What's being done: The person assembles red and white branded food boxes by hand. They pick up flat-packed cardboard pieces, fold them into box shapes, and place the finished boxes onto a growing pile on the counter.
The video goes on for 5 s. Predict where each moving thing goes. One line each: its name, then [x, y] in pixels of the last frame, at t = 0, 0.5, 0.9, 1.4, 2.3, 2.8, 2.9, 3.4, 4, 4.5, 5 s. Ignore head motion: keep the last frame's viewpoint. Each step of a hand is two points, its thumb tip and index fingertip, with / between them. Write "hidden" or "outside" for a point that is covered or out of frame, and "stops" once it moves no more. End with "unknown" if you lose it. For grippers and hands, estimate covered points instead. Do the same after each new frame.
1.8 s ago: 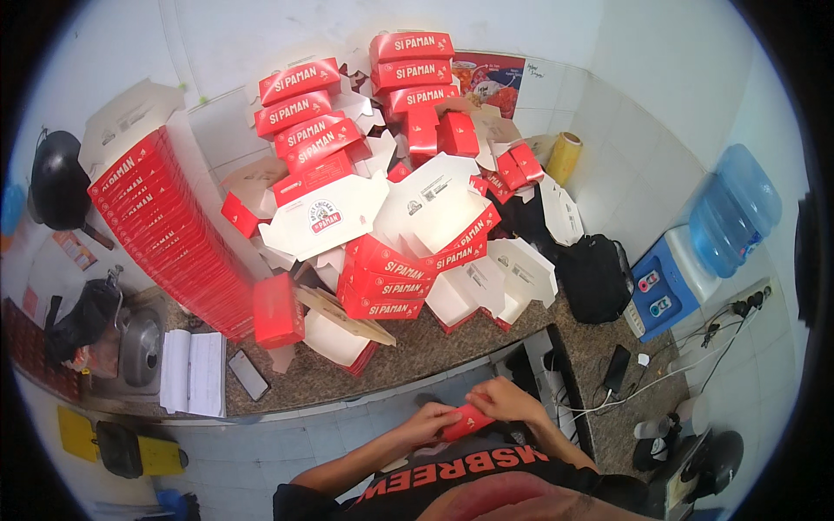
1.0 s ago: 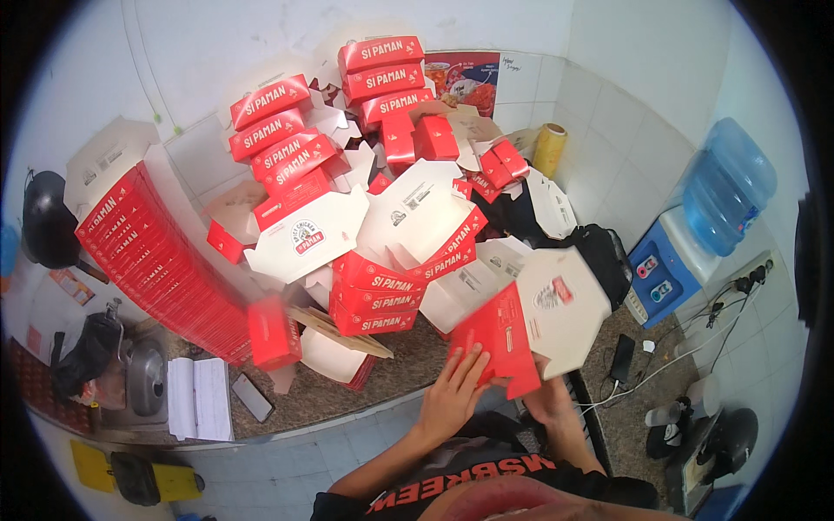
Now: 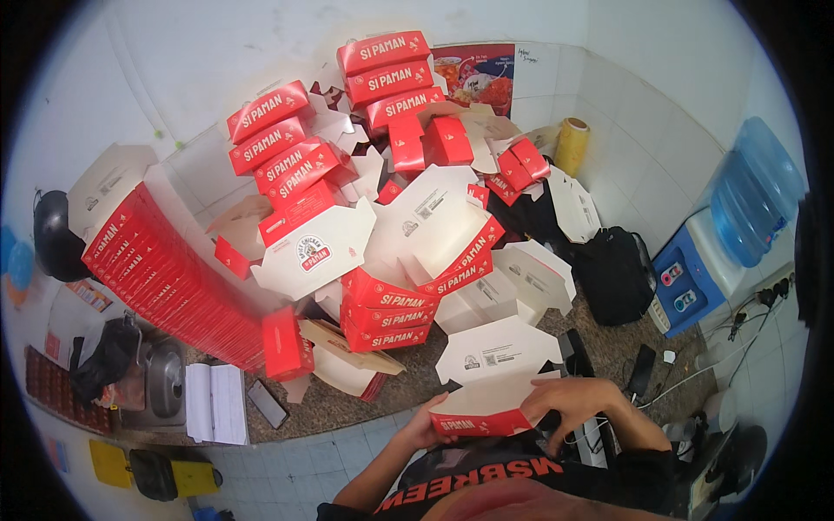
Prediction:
red and white food box: [493, 388] [489, 402] [473, 398] [446, 402] [448, 408] [455, 392] [468, 383] [523, 389] [509, 357] [470, 328] [358, 110]
left hand: [439, 393]/[465, 409] [458, 437]/[465, 418] [438, 435]/[446, 422] [446, 426]/[453, 427] [458, 417]/[457, 429] [447, 409]/[443, 415] [449, 409]/[445, 409] [501, 410]/[500, 381] [489, 373]/[468, 330] [455, 355]/[421, 316] [433, 337]/[387, 304]
right hand: [549, 446]/[519, 419] [509, 424]/[506, 416] [493, 411]/[491, 404] [491, 389]/[485, 381] [451, 397]/[460, 396] [473, 391]/[476, 391] [478, 384]/[480, 382] [504, 413]/[508, 411] [515, 357]/[522, 358] [467, 345]/[479, 339] [369, 148]/[350, 100]

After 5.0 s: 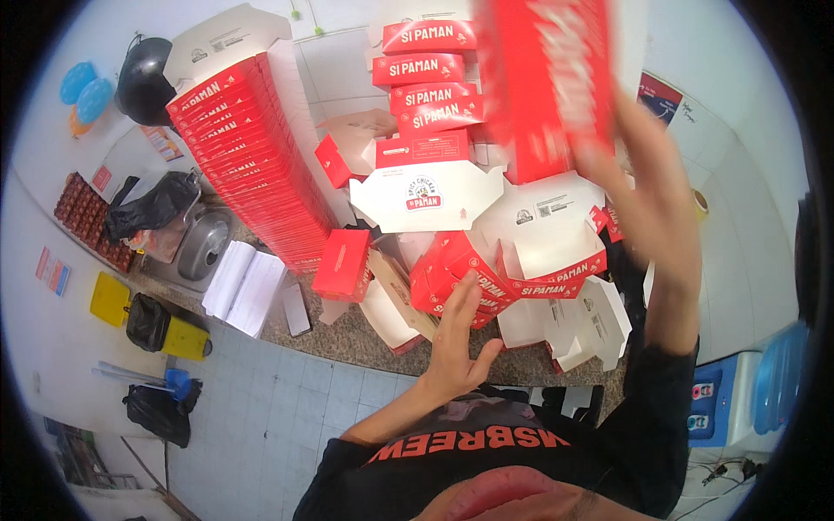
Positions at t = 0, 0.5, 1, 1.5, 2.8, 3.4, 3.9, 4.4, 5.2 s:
red and white food box: [554, 85] [434, 13] [425, 9] stops
red and white food box: [662, 277] [662, 277] [662, 277] [660, 272] [499, 466] [458, 454] [418, 447] [311, 388] [350, 407]
left hand: [506, 337]/[485, 287] [485, 369]/[492, 350] [503, 393]/[514, 381] [517, 395]/[525, 382] [456, 460]/[470, 453] [447, 450]/[456, 455] [422, 439]/[430, 440] [342, 430]/[318, 407] [332, 440]/[298, 425]
right hand: [572, 136]/[566, 73] [480, 1]/outside [679, 265]/[692, 257] [652, 279]/[654, 273] [528, 499]/[526, 487] [477, 438]/[482, 441] [429, 435]/[445, 435] [349, 436]/[349, 439] [337, 436]/[336, 416]

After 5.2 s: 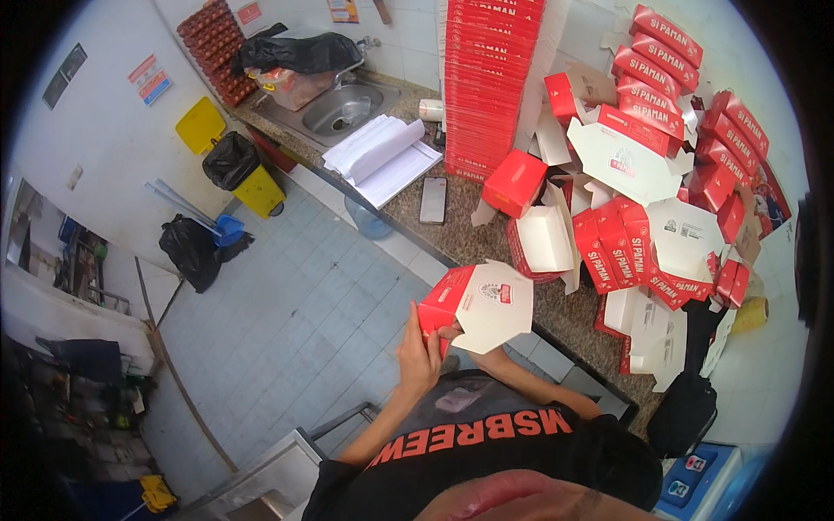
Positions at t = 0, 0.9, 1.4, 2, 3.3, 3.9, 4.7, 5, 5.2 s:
red and white food box: [476, 306] [488, 339] [462, 341] [463, 352] [503, 285] [563, 181] [685, 28] stops
left hand: [438, 333]/[411, 304] [443, 356]/[451, 327] [456, 361]/[464, 361] [480, 348]/[481, 355] [481, 287]/[450, 249] [523, 296]/[484, 247] [563, 324]/[567, 297] [562, 325]/[567, 305] [557, 327]/[560, 313]
right hand: [443, 331]/[449, 311] [488, 372]/[481, 366] [510, 310]/[509, 307] [485, 334]/[487, 333] [495, 285]/[499, 286] [574, 242]/[558, 197] unknown

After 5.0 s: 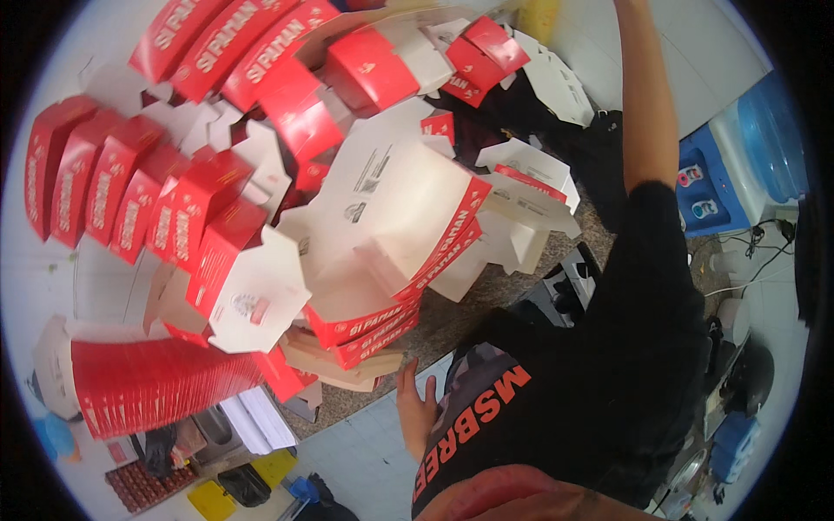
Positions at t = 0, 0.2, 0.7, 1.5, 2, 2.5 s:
red and white food box: [558, 81] [559, 83] [600, 20] [612, 129] [438, 445] [442, 448]
left hand: [432, 379]/[415, 360] [435, 374]/[423, 356] [391, 375]/[388, 374] [354, 401]/[339, 411] [420, 467]/[421, 457] [439, 447]/[450, 444]

